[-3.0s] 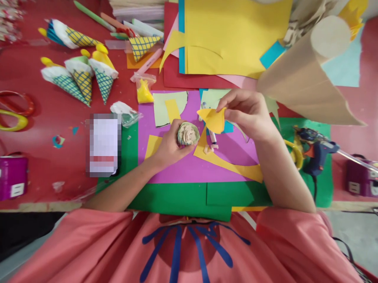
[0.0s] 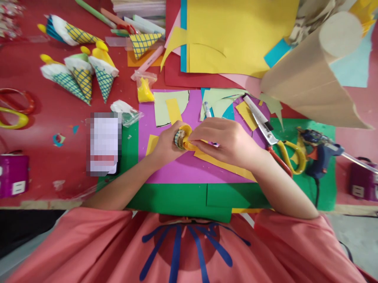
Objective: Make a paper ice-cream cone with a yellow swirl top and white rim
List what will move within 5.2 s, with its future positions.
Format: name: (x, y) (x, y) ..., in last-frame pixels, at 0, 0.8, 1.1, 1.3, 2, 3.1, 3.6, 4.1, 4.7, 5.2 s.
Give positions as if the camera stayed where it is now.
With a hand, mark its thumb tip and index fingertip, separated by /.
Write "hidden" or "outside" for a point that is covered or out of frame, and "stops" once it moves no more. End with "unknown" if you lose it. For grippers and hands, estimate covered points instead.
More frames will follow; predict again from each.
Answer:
green crosshatched paper cone stuffed with tissue: (180, 139) (180, 138) (181, 137) (181, 137) (180, 130) (184, 130) (183, 130) (184, 128) (185, 133) (182, 135)
yellow paper swirl top: (187, 138) (188, 137) (189, 135) (190, 136) (189, 127) (197, 124) (197, 124) (195, 122) (196, 126) (194, 125)
left hand: (199, 143)/(187, 136) (200, 142)/(186, 133) (200, 141)/(185, 133) (200, 142)/(186, 133) (195, 140)/(186, 123) (196, 140)/(186, 120) (194, 139)/(183, 119) (195, 139)/(186, 116) (198, 144)/(191, 118) (195, 141)/(190, 122)
right hand: (193, 141)/(189, 143) (194, 137)/(190, 139) (191, 139)/(188, 129) (192, 137)/(188, 131) (196, 125)/(191, 112) (203, 109)/(200, 107) (198, 125)/(199, 115) (200, 122)/(207, 120) (201, 123)/(200, 121) (195, 126)/(196, 117)

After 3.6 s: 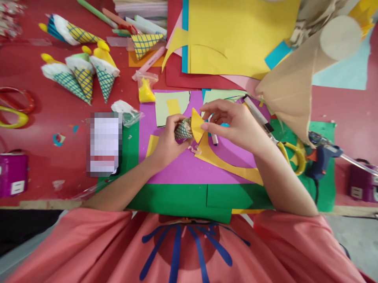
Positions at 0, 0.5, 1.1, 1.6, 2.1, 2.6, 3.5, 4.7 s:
green crosshatched paper cone stuffed with tissue: (184, 130) (185, 129) (186, 134) (183, 135) (183, 138) (186, 141) (186, 140) (190, 143)
yellow paper swirl top: (198, 125) (196, 123) (197, 127) (195, 126) (196, 127) (191, 135) (193, 138) (192, 143)
left hand: (195, 140)/(184, 120) (196, 139)/(187, 117) (199, 145)/(192, 119) (196, 142)/(191, 123) (197, 142)/(193, 126) (200, 150)/(189, 122) (199, 151)/(195, 123) (189, 137)/(196, 137)
right hand: (199, 126)/(201, 116) (201, 123)/(208, 121) (202, 124)/(202, 122) (197, 127)/(197, 118) (196, 125)/(192, 116) (197, 133)/(191, 133) (198, 133)/(191, 138) (197, 136)/(189, 139)

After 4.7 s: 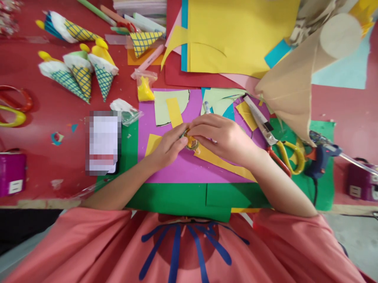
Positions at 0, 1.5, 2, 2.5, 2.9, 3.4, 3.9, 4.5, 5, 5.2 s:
green crosshatched paper cone stuffed with tissue: (189, 141) (179, 142) (179, 139) (185, 133) (192, 138) (195, 139) (194, 144) (196, 146) (194, 145) (193, 145)
yellow paper swirl top: (191, 141) (190, 139) (191, 135) (194, 135) (203, 139) (209, 147) (215, 147) stops
left hand: (188, 136)/(196, 136) (196, 145)/(195, 140) (195, 143)/(193, 132) (195, 147)/(192, 120) (187, 143)/(196, 127) (191, 147)/(196, 125) (192, 147)/(201, 135) (195, 153)/(202, 136) (196, 155)/(200, 131) (196, 154)/(200, 132)
right hand: (196, 135)/(188, 138) (192, 139)/(181, 134) (202, 135)/(193, 122) (256, 137)/(253, 128) (225, 147)/(223, 130) (218, 144)/(214, 144) (222, 143)/(218, 142) (213, 141)/(208, 140) (204, 138)/(202, 141) (205, 136)/(200, 140)

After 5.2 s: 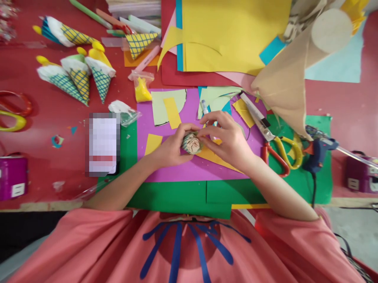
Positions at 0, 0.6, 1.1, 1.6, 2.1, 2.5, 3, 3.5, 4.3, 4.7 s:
green crosshatched paper cone stuffed with tissue: (191, 143) (188, 132) stops
blue hot glue gun: (317, 146) (317, 146) (325, 144) (353, 143) (238, 122) (232, 130) stops
left hand: (195, 152)/(197, 130) (195, 145)/(192, 126) (191, 145)/(193, 127) (192, 144)/(192, 126) (191, 141)/(189, 127) stops
right hand: (202, 134)/(198, 138) (308, 143)/(299, 148) (303, 151)/(313, 162) (305, 156)/(317, 147) (227, 134)/(229, 140) (219, 139)/(224, 144) (221, 140)/(227, 146) (217, 144)/(221, 145) (218, 140)/(219, 140) (219, 139)/(219, 138)

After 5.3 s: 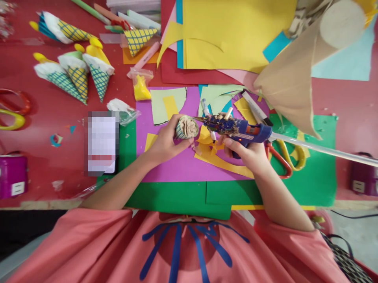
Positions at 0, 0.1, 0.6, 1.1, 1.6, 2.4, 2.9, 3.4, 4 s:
green crosshatched paper cone stuffed with tissue: (187, 127) (187, 128) (190, 131) (188, 130) (191, 131) (191, 132) (192, 131) (189, 134) (188, 136)
left hand: (193, 138)/(187, 123) (194, 140)/(187, 122) (195, 145)/(192, 126) (195, 145)/(188, 123) (193, 145)/(191, 125) (189, 140)/(194, 125) (185, 135)/(190, 129) (181, 129)/(191, 129) (179, 128)/(190, 131)

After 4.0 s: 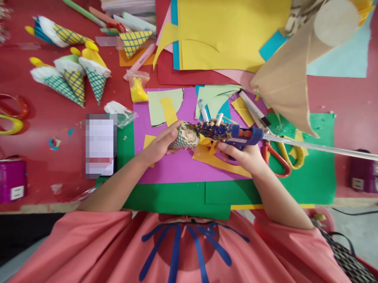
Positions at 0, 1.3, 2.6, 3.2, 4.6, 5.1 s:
blue hot glue gun: (229, 134) (230, 139) (233, 134) (235, 132) stops
left hand: (176, 129)/(187, 131) (178, 135)/(194, 139) (180, 138)/(187, 128) (181, 139)/(182, 120) (185, 143)/(189, 126) (190, 146)/(184, 116)

